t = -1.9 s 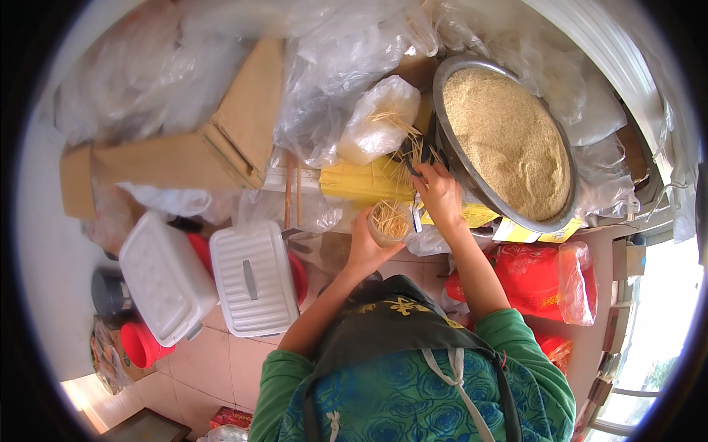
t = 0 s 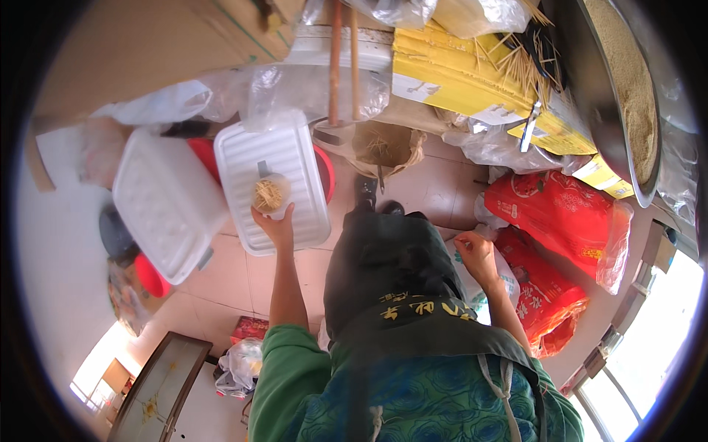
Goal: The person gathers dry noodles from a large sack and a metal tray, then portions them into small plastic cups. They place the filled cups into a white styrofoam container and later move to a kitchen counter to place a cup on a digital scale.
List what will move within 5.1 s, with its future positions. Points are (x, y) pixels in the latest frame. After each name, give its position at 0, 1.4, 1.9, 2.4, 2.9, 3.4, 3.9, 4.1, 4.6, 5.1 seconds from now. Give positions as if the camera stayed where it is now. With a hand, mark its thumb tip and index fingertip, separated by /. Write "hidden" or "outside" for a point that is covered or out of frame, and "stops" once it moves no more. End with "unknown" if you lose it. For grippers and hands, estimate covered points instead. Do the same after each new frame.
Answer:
left hand: (291, 205)/(254, 204) (328, 206)/(328, 200) (319, 224)/(316, 224) (309, 250)/(308, 253) (363, 194)/(364, 192) (390, 175)/(393, 181) (393, 182)/(392, 190) (393, 186)/(391, 192) stops
right hand: (459, 242)/(460, 238) (390, 216)/(389, 213) (392, 183)/(395, 182) (396, 165)/(398, 163) (410, 156)/(411, 154) (391, 186)/(395, 183) (427, 189)/(430, 189) (436, 194)/(438, 194) (443, 206)/(446, 204) (442, 197)/(444, 195)

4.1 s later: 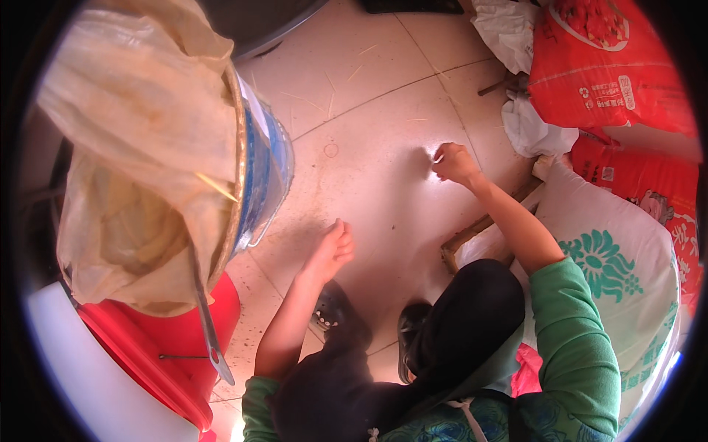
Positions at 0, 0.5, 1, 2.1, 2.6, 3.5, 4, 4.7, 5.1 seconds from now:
left hand: (339, 217)/(344, 233) (341, 226)/(340, 245) (339, 228)/(340, 242) (291, 252)/(300, 261) (283, 275)/(292, 282) (278, 281)/(288, 289) (277, 286)/(286, 293) (280, 275)/(289, 282) (278, 278)/(286, 284)
right hand: (433, 166)/(436, 164) (456, 175)/(460, 169) (445, 162)/(445, 157) (342, 83)/(343, 86) (308, 103)/(309, 96) (283, 106)/(288, 111) (284, 94)/(288, 87) (334, 111)/(338, 111) (365, 66)/(363, 61)

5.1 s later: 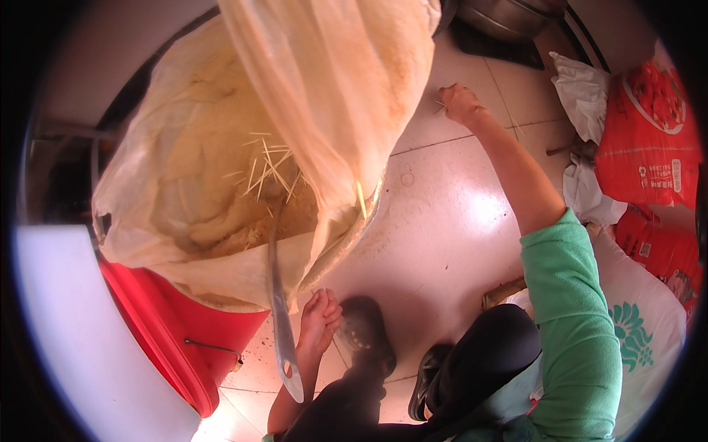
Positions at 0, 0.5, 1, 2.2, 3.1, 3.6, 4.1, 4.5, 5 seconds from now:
left hand: (323, 290)/(330, 298) (325, 285)/(335, 295) (345, 279)/(353, 275) unknown
right hand: (448, 103)/(447, 97) (436, 134)/(440, 133) (356, 304)/(336, 285) unknown

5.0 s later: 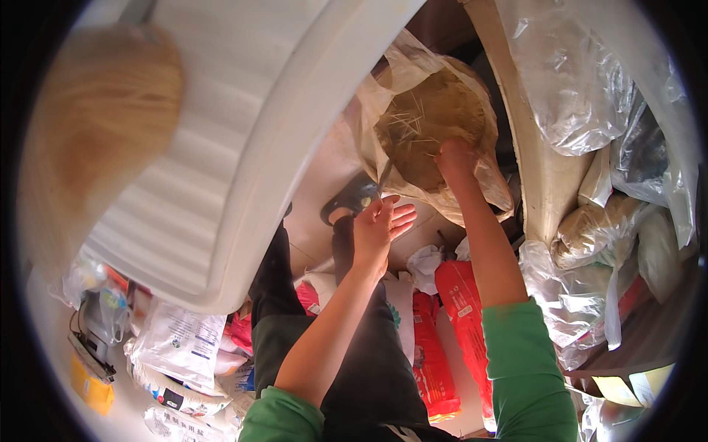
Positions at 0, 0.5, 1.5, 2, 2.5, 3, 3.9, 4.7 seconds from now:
bundle of thin pale sticks: (408, 125) (408, 125) (408, 125) (408, 125) (408, 125) (408, 125) (419, 137) (397, 180)
left hand: (388, 197)/(399, 201) (404, 194)/(413, 197) (401, 193)/(411, 195) (385, 181)/(397, 186) (369, 182)/(379, 193) (387, 184)/(395, 192) (393, 170)/(400, 176) (391, 166)/(400, 176)
right hand: (441, 152)/(444, 152) (418, 208)/(425, 208) (449, 148)/(451, 147) (420, 193)/(422, 193) (416, 134)/(403, 121) (418, 132)/(408, 121) (423, 156)/(425, 160) (413, 159)/(413, 161)

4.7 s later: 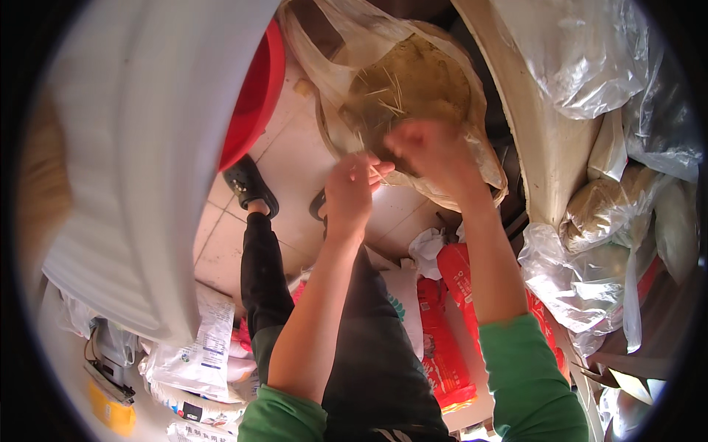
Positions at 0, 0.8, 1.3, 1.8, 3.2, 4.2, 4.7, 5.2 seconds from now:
bundle of thin pale sticks: (373, 169) (332, 176) (329, 175) (324, 174) (362, 177) (349, 165) (352, 159) (365, 157)
left hand: (364, 153)/(377, 163) (333, 181)/(345, 200) (333, 181)/(344, 200) (327, 182)/(340, 198) (363, 191)/(370, 200) (347, 169)/(358, 189) (359, 171)/(368, 190) (356, 157)/(372, 169)
right hand: (388, 142)/(391, 144) (394, 88)/(400, 86) (371, 120)/(372, 107) (370, 118)/(377, 122) (378, 197)/(394, 190) (396, 111)/(396, 109) (395, 113)/(393, 112) (374, 163)/(375, 169)

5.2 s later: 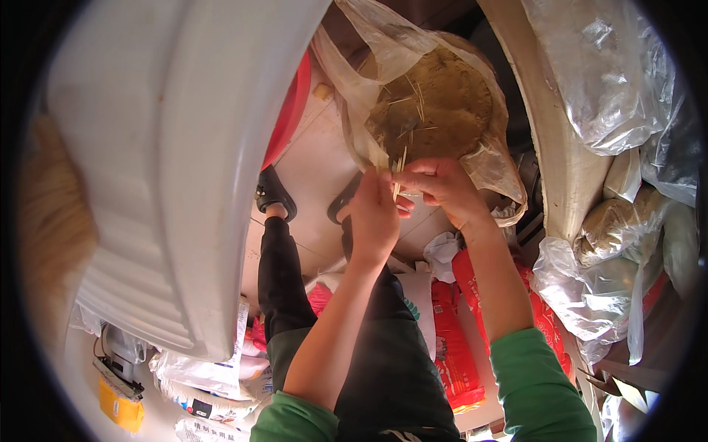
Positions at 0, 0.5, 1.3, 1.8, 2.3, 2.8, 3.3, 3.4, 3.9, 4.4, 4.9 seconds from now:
bundle of thin pale sticks: (396, 175) (393, 174) (342, 175) (379, 171) (375, 167) (368, 165) (358, 169) (356, 170) (355, 169) (360, 171) (365, 172)
left hand: (382, 170)/(397, 181) (384, 194)/(383, 195) (348, 184)/(354, 198) (378, 182)/(383, 197) (379, 172)/(384, 188) (368, 172)/(375, 188) (359, 180)/(365, 196) (357, 180)/(363, 197) (357, 180)/(364, 197) (361, 179)/(367, 198) (365, 182)/(370, 200)
right hand: (400, 176)/(401, 182) (413, 177)/(414, 181) (403, 103)/(399, 100) (403, 105)/(400, 101) (417, 144)/(417, 135) (384, 136)/(391, 137) (360, 73)/(373, 53) (357, 70)/(368, 49) (382, 69)/(383, 57) (374, 70)/(379, 51) (381, 68)/(382, 46)

